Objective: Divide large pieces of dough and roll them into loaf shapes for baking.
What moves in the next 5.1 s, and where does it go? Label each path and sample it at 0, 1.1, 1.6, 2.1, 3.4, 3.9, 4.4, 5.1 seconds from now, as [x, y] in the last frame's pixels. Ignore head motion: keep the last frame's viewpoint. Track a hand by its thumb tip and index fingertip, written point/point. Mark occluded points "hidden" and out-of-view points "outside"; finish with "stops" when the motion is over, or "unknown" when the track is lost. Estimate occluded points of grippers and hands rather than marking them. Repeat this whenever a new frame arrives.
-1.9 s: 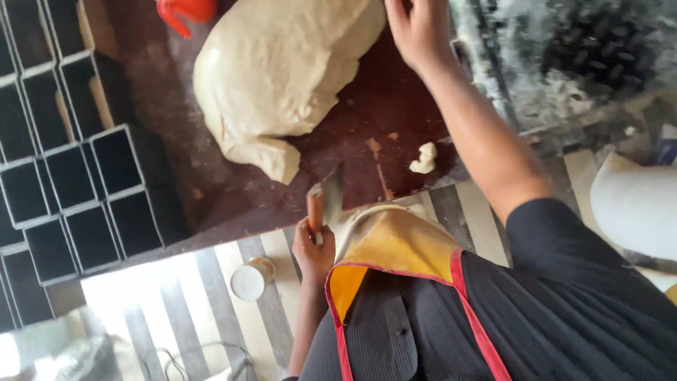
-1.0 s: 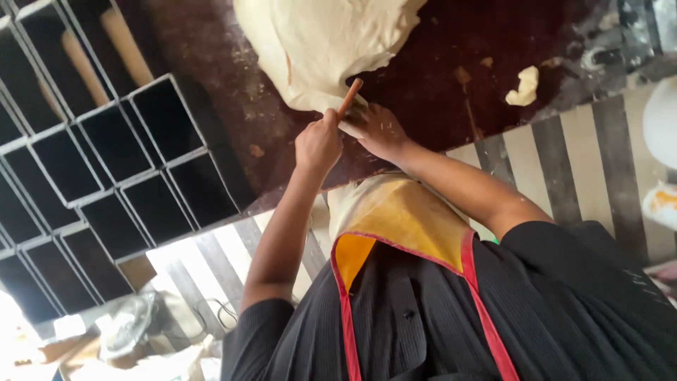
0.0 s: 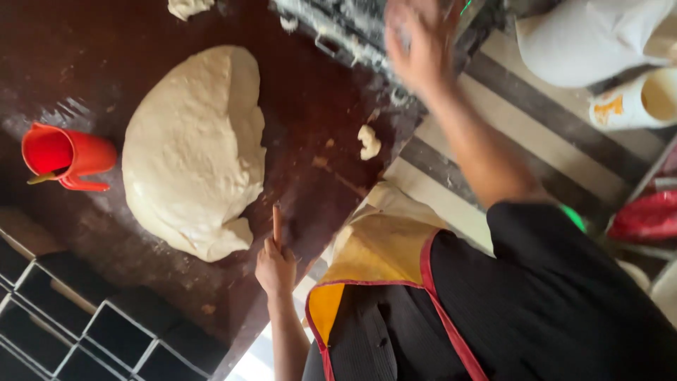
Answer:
metal dough scraper with wooden handle: [278, 225] [310, 130] [309, 135] [307, 140] [317, 223] [298, 243] [285, 283] [225, 245]
cut portion of pale dough: hidden [393, 0] [393, 0] [393, 0] hidden outside [245, 96] hidden
left hand: [283, 246]/[277, 241] [318, 159]/[294, 139] [422, 10]/outside [315, 161]/[275, 137] [323, 237]/[285, 229] [310, 258]/[272, 255] [301, 294]/[277, 300] [219, 261]/[214, 256]

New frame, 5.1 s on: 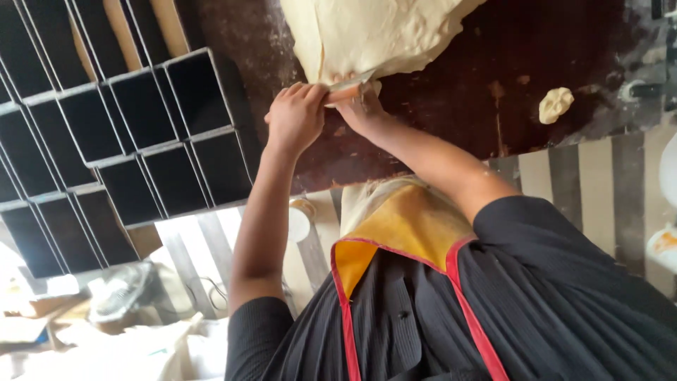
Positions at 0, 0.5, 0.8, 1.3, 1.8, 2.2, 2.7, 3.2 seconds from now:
metal dough scraper with wooden handle: [341, 91] [343, 97] [289, 100] [317, 98] [387, 152] [415, 157] [440, 148] [493, 96]
cut portion of pale dough: hidden [351, 111] [321, 104] [384, 130] hidden hidden hidden hidden
small lumpy dough scrap: [555, 105] [555, 105] [555, 105] [555, 105] [555, 105] [469, 124] [462, 124] [494, 126]
left hand: [320, 101]/[322, 92] [336, 103]/[338, 97] [291, 116]/[271, 85] [321, 116]/[314, 74] [377, 164]/[373, 152] [405, 173]/[401, 155] [434, 161]/[433, 130] [481, 117]/[490, 72]
right hand: [338, 109]/[327, 93] [342, 135]/[334, 119] [328, 121]/[321, 87] [387, 135]/[386, 105] unknown

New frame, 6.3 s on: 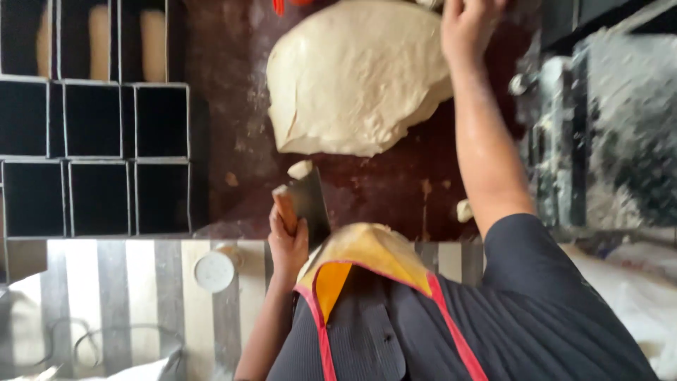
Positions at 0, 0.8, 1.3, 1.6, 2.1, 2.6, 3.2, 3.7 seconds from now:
metal dough scraper with wooden handle: [303, 206] [379, 120] [391, 126] [313, 90] [373, 133] [347, 115] [350, 143] [346, 145]
cut portion of pale dough: hidden hidden [370, 152] [354, 130] [364, 154] [594, 153] [613, 131] hidden
small lumpy dough scrap: [464, 211] [464, 211] [464, 211] [464, 211] [464, 211] [464, 211] [450, 196] [439, 185]
left hand: [303, 217]/[280, 194] [361, 122]/[365, 118] [379, 127]/[390, 120] [315, 107]/[305, 83] [359, 147]/[363, 132] [343, 134]/[343, 119] [340, 156]/[343, 144] [338, 159]/[340, 145]

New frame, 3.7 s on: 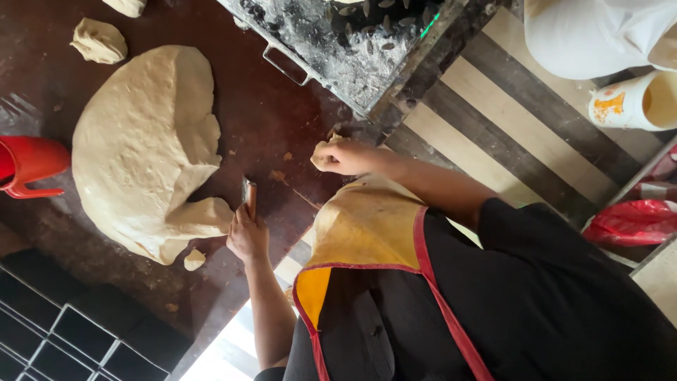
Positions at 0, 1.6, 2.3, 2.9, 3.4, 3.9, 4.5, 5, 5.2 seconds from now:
metal dough scraper with wooden handle: [250, 199] [290, 186] [224, 251] [164, 238] [184, 201] [206, 210] [244, 247] [281, 209] [289, 216]
cut portion of pale dough: hidden hidden [237, 82] [245, 120] stops
cut portion of pale dough: hidden hidden hidden [219, 212] [268, 214] [301, 154] [361, 45] [361, 45] [337, 80]
small lumpy dough scrap: [320, 159] [319, 146] [319, 146] [319, 146] [319, 146] [319, 146] [317, 175] [309, 173] [309, 173]
left hand: [255, 213]/[245, 204] [293, 196]/[277, 191] [233, 262]/[227, 266] [171, 252]/[149, 237] [192, 220]/[177, 195] [216, 223]/[200, 211] [252, 253]/[242, 250] [290, 223]/[280, 219] [293, 227]/[285, 226]

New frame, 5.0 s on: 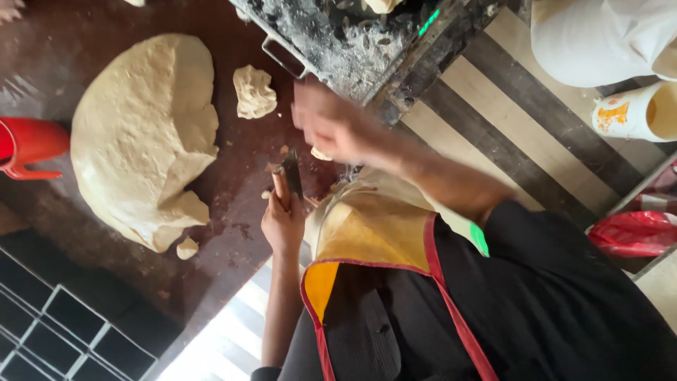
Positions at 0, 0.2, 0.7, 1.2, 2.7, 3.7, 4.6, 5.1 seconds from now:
metal dough scraper with wooden handle: [287, 180] [295, 189] [253, 245] [216, 290] [146, 241] [183, 223] [210, 225] [245, 217]
cut portion of pale dough: [383, 4] [354, 42] [288, 126] [240, 154] [246, 158] stops
cut portion of pale dough: hidden hidden hidden hidden [164, 233] hidden [296, 54] [296, 54]
left hand: [295, 195]/[285, 191] [298, 200]/[290, 199] [261, 260]/[254, 259] [228, 300]/[223, 304] [156, 257]/[151, 255] [189, 240]/[181, 234] [216, 233]/[208, 235] [249, 229]/[226, 217]

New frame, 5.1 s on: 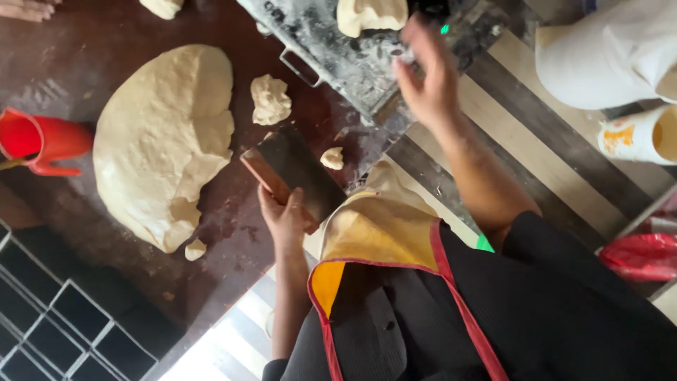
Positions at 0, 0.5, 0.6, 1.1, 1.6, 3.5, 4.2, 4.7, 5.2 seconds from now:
metal dough scraper with wooden handle: [293, 178] [243, 221] [240, 236] [216, 249] [141, 310] [214, 247] [227, 251] [215, 254] [222, 272]
cut portion of pale dough: [371, 15] [324, 65] [311, 80] [289, 111] [282, 148] stops
small lumpy dough scrap: [332, 158] [332, 158] [332, 158] [332, 158] [332, 158] [332, 158] [293, 192] stops
left hand: [297, 189]/[275, 176] [255, 231]/[234, 227] [251, 245]/[231, 242] [225, 265]/[204, 263] [151, 318]/[140, 324] [209, 266]/[205, 261] [223, 268]/[220, 261] [223, 267]/[217, 268] [230, 286]/[222, 282]

